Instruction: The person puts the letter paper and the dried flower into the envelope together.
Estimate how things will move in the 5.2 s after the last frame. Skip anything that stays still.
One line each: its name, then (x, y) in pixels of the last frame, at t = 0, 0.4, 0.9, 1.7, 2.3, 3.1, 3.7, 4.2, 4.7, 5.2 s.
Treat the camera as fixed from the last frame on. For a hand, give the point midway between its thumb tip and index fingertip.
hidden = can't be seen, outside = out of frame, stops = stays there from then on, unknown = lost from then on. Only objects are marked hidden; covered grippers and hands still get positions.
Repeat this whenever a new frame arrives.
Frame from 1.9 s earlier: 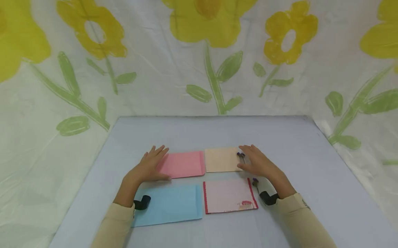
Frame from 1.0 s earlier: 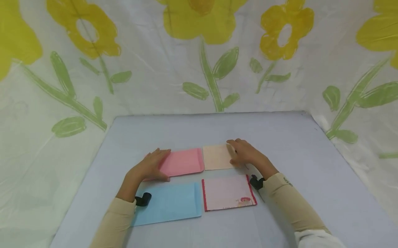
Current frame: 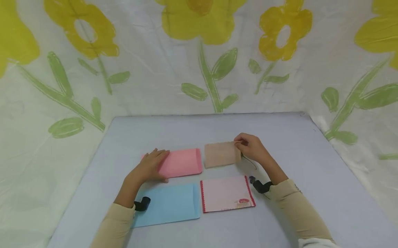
beige letter paper: (222, 154) (217, 154) (214, 159) (214, 160) (213, 160) (210, 161) (206, 161) (204, 162) stops
right hand: (232, 144) (227, 144) (223, 151) (222, 151) (220, 150) (221, 152) (218, 153) (214, 155) (208, 156) (203, 157)

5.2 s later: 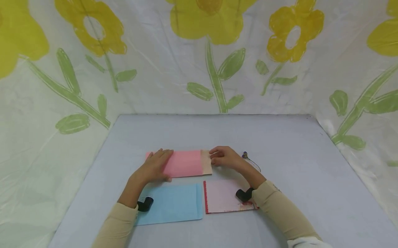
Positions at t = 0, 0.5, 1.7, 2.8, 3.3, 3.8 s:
dried purple flower: (250, 160) (250, 160) (250, 160) (250, 160) (247, 156) (244, 153)
right hand: (208, 158) (204, 158) (200, 158) (199, 157) (237, 149) (241, 151)

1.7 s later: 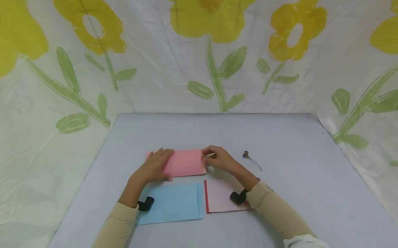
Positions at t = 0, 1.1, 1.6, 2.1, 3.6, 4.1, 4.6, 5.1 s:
dried purple flower: (251, 159) (251, 159) (248, 156) (245, 153) (223, 160) (217, 160) (213, 160) (210, 160)
right hand: (200, 157) (200, 156) (237, 149) (242, 150) (224, 150) (220, 152) (218, 151) (214, 153)

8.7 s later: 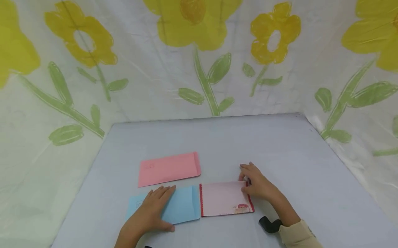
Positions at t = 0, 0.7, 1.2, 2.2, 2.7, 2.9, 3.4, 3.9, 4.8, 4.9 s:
pink letter paper with red borders: (226, 198) (229, 191) (219, 198) (216, 200) (212, 201) (210, 201) (206, 201) (206, 202) (203, 201) (202, 201)
right hand: (239, 185) (242, 178) (232, 184) (229, 185) (228, 185) (227, 186) (224, 189) (224, 189) (217, 189) (216, 189)

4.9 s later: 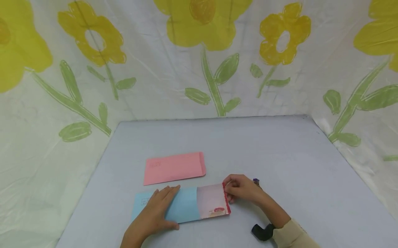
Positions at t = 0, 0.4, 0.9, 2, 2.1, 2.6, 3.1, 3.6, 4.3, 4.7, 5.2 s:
pink letter paper with red borders: (207, 201) (206, 202) (206, 203) (201, 204) (201, 204) (199, 203) hidden hidden hidden hidden hidden
dried purple flower: (258, 184) (258, 184) (258, 184) (258, 184) (258, 184) (258, 184) (258, 184) (258, 184) (248, 175) (236, 176) (240, 183)
right hand: (221, 190) (217, 193) (214, 194) (204, 195) (203, 196) (201, 199) (198, 202) (244, 180) (246, 182) (241, 177) (245, 178)

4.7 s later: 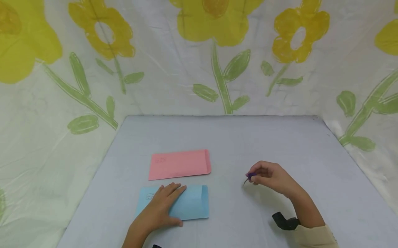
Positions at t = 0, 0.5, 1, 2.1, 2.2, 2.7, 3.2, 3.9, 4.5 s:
dried purple flower: (248, 180) (249, 186) (242, 186) (228, 195) (227, 196) (221, 196) (213, 199) (208, 199) hidden
right hand: (248, 178) (252, 179) (249, 184) (238, 193) (236, 193) (230, 194) (221, 196) (214, 198) unknown

